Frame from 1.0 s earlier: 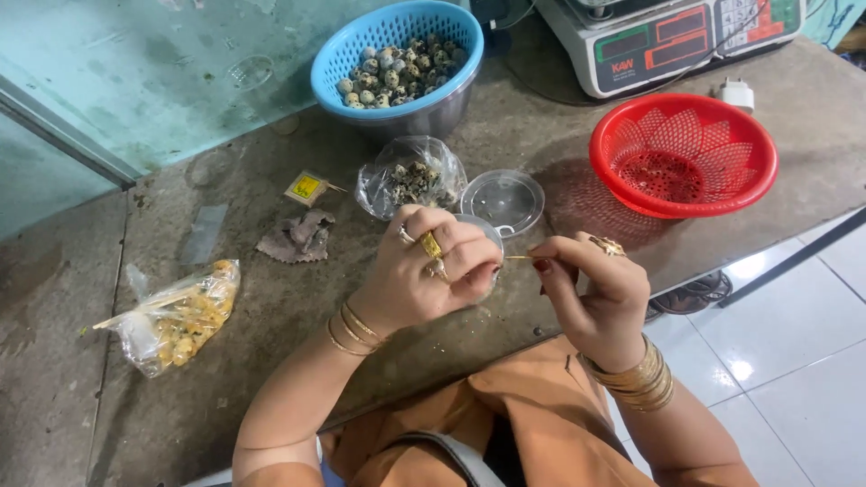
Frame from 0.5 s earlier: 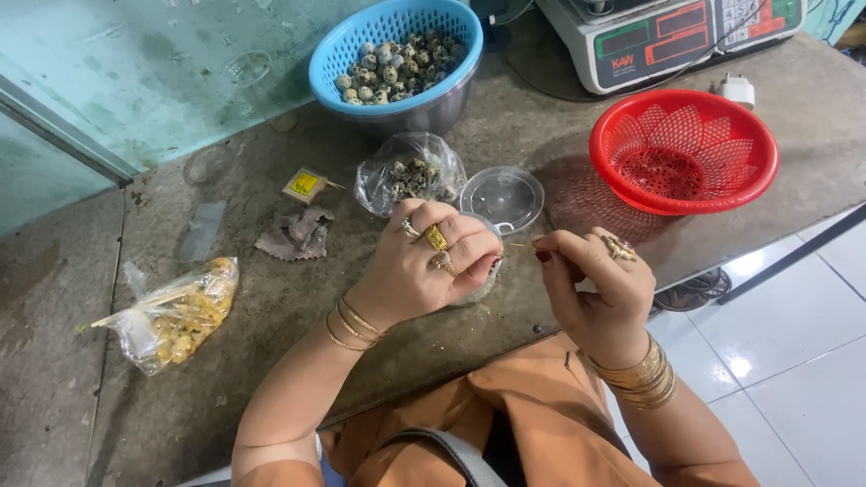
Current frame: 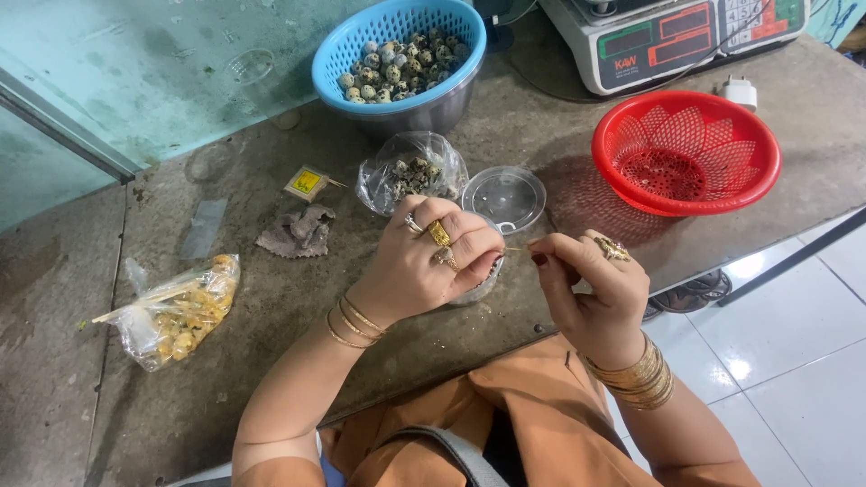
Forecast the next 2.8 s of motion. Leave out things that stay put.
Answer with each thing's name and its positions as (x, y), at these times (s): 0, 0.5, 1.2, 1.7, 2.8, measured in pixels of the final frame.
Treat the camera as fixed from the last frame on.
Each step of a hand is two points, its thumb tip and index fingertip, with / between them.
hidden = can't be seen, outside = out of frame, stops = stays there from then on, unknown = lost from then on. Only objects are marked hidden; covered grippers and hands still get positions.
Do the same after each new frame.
left hand: (499, 252)/(499, 239) (505, 251)/(505, 244) (506, 246)/(510, 242) (500, 240)/(503, 235) (407, 183)/(409, 181)
right hand: (544, 250)/(534, 252) (539, 252)/(525, 256) (527, 238)/(517, 241) (527, 234)/(520, 230) (641, 423)/(631, 450)

